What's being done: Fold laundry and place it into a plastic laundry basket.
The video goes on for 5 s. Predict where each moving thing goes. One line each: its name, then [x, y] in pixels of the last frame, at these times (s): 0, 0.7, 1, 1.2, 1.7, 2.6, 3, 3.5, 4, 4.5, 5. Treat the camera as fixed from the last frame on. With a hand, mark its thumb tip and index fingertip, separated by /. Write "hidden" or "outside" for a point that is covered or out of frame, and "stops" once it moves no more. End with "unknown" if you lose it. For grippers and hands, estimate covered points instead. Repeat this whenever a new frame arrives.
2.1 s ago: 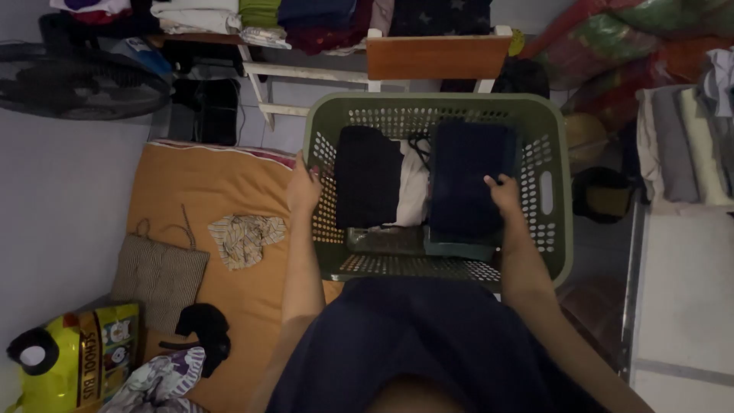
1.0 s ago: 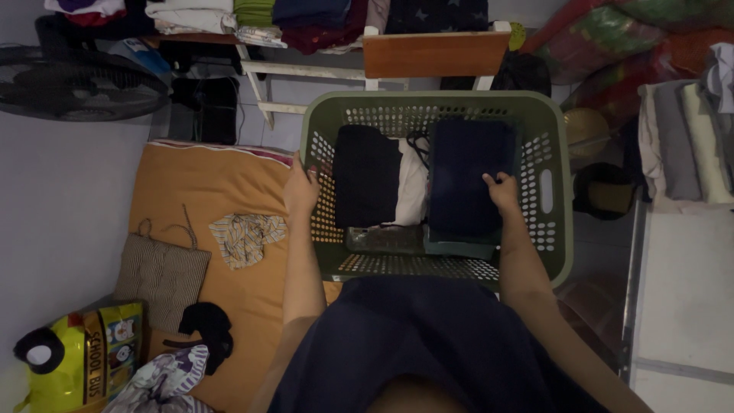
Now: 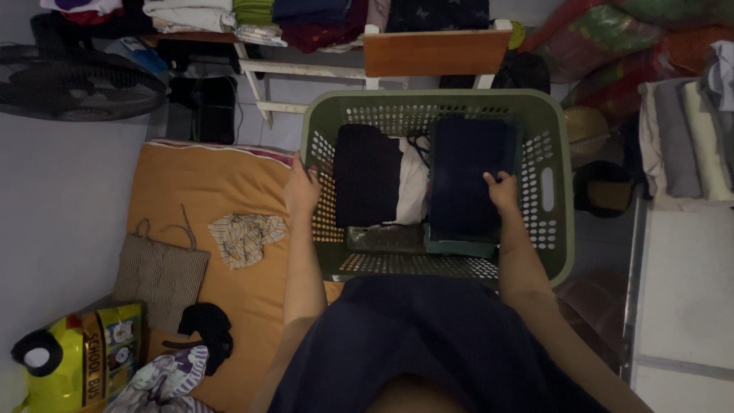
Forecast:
folded navy garment: [470, 176] [468, 174] [467, 175] [468, 175] [467, 174] [399, 151] [405, 178] [407, 178] [401, 172] stops
right hand: [484, 173]/[498, 172] [485, 177]/[513, 163] [484, 170]/[504, 174] [482, 171]/[499, 176] [482, 164]/[484, 161] [422, 156]/[431, 149] [420, 179]/[428, 176] [422, 178]/[438, 166] [381, 205]/[392, 153] [388, 197]/[396, 145] [404, 226]/[387, 192]

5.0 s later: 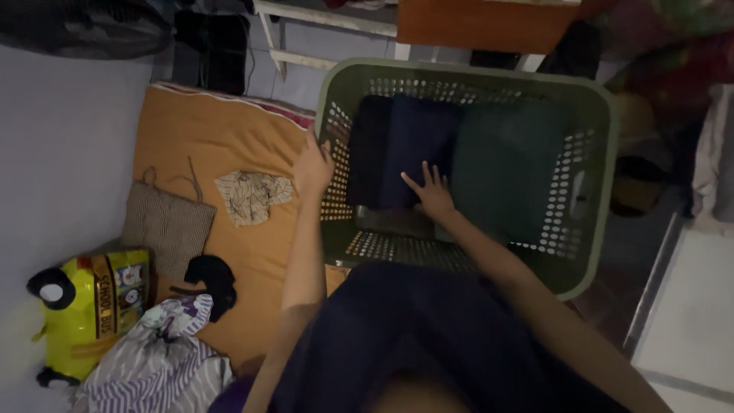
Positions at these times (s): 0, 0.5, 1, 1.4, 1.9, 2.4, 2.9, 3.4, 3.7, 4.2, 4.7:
left hand: [325, 144]/[310, 123] [327, 143]/[310, 123] [327, 143]/[312, 123] [327, 143]/[311, 124] [320, 149]/[304, 126] [321, 146]/[301, 127] [318, 160]/[304, 153] [319, 166]/[305, 165] [366, 160]/[341, 142] [577, 172]/[582, 143] [549, 160]/[555, 143]
right hand: [415, 207]/[400, 171] [453, 175]/[463, 134] [473, 176]/[504, 127] [472, 175]/[497, 130] [465, 212]/[491, 162] [474, 200]/[490, 159] [579, 165]/[606, 144] [574, 158]/[575, 156] [548, 167]/[536, 161] [565, 191]/[565, 177] outside

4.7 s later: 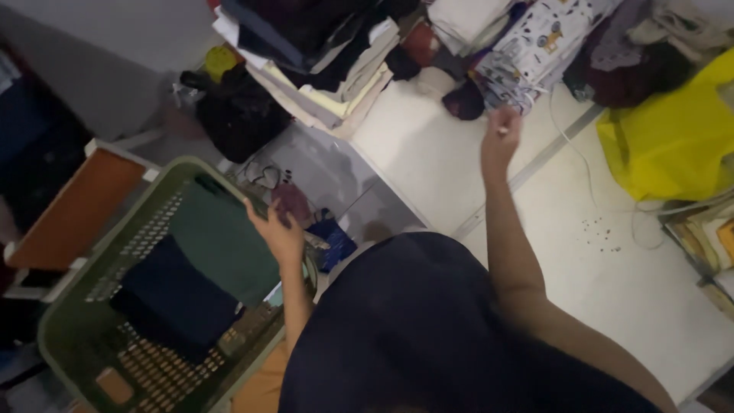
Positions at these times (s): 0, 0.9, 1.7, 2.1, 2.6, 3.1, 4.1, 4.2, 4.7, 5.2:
white vehicle-print garment: [548, 40] [524, 52] [528, 52] [527, 52] [533, 57] [554, 90] [453, 162] [439, 149] [393, 85] [373, 81]
stack of folded red, blue and plaid clothes: [500, 89] [494, 91] [490, 93] [486, 91] [491, 95] [508, 104] [415, 167] [399, 154] [367, 126] [357, 147]
left hand: [289, 212]/[278, 199] [282, 219]/[274, 207] [273, 219]/[272, 204] [274, 219]/[272, 203] [279, 216]/[274, 205] [277, 215]/[272, 202] [278, 207]/[272, 195] [275, 206]/[270, 193] [271, 199]/[262, 185] [265, 196]/[256, 181]
right hand: [495, 111]/[501, 109] [516, 55]/[538, 67] [520, 55]/[501, 62] [517, 61]/[506, 75] [522, 68]/[505, 73] [547, 101]/[529, 107] [450, 177]/[445, 173] [437, 163]/[432, 161] [388, 96]/[379, 92] [366, 94]/[399, 51]

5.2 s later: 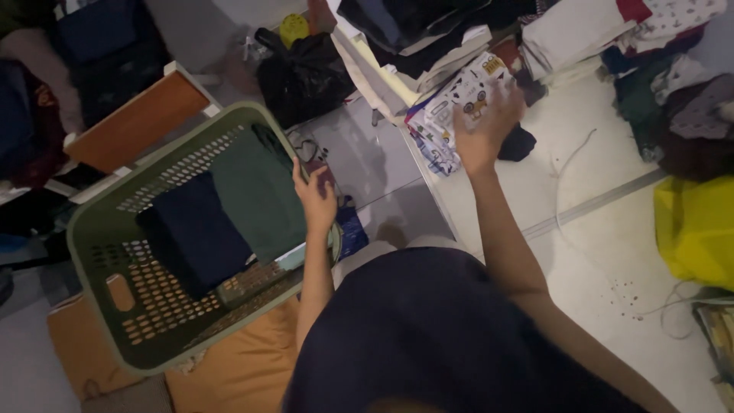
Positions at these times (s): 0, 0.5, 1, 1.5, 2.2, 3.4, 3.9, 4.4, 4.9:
white vehicle-print garment: [468, 101] [469, 102] [503, 89] [477, 83] [285, 190] [314, 176] [301, 184] [272, 197] [259, 211]
left hand: [327, 183]/[324, 166] [328, 182]/[324, 166] [326, 182]/[325, 168] [342, 181]/[337, 170] [276, 203]/[288, 178] [307, 175]/[315, 169] [295, 181]/[297, 170] [267, 198]/[267, 184] [229, 226]/[223, 208]
right hand: [455, 111]/[503, 80] [431, 122]/[457, 83] [506, 94]/[521, 77] [516, 85]/[507, 68] [304, 241]/[276, 211] [321, 162]/[316, 149] [318, 180]/[316, 156] [301, 195]/[282, 197] [280, 207]/[269, 195]

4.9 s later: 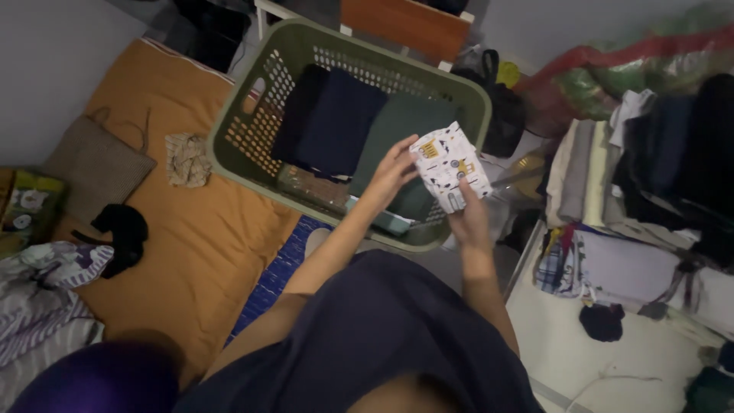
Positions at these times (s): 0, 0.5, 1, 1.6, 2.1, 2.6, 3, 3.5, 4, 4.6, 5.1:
white vehicle-print garment: [451, 168] [406, 180] [383, 202] [337, 206] [246, 182] [288, 198] [290, 201] [332, 130] stops
left hand: [413, 156]/[416, 139] [298, 140]/[303, 133] [254, 129]/[243, 118] [252, 134]/[251, 131] [240, 134]/[239, 137] [229, 130]/[228, 129] [232, 132]/[226, 125] [241, 130]/[239, 128] [246, 128]/[247, 132] [242, 119]/[230, 109] [343, 145]/[345, 137]
right hand: [461, 179]/[458, 162] [423, 190]/[420, 182] [410, 216]/[407, 210] [375, 221]/[375, 217] [295, 201]/[292, 197] [331, 213]/[332, 216] [324, 216]/[326, 213] [339, 216]/[342, 217] [345, 197]/[349, 192] [401, 187]/[409, 179] [438, 186]/[447, 167]

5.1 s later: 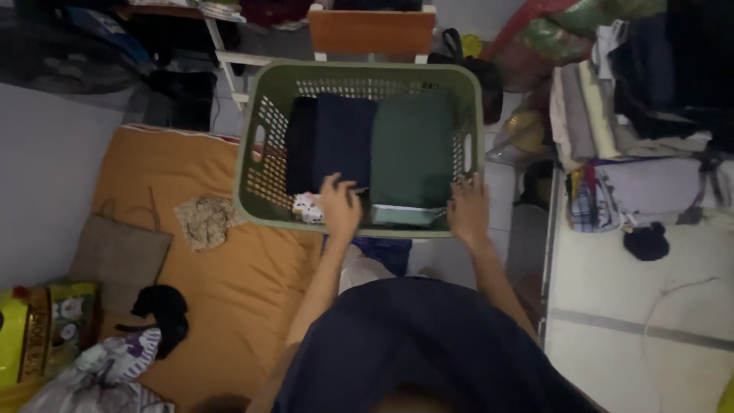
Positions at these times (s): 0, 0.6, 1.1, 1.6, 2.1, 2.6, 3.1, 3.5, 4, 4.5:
folded pale lavender garment: [648, 190] [648, 190] [648, 190] [648, 190] [648, 190] [648, 190] [677, 107] [654, 120] [646, 130] [525, 135]
left hand: [352, 191]/[351, 182] [401, 169]/[395, 170] [389, 161]/[388, 168] [380, 161]/[375, 163] [383, 161]/[380, 163] [381, 160]/[378, 163] [382, 160]/[379, 162] [381, 159]/[377, 163] [379, 151]/[377, 152] [467, 148]/[472, 141]
right hand: [451, 201]/[455, 181] [459, 185]/[454, 182] [461, 208]/[457, 182] [527, 202]/[529, 190] [641, 187]/[643, 180] [628, 172]/[626, 157] [659, 137]/[652, 128] [631, 126]/[615, 125] [612, 150]/[601, 147] [513, 154]/[506, 139]

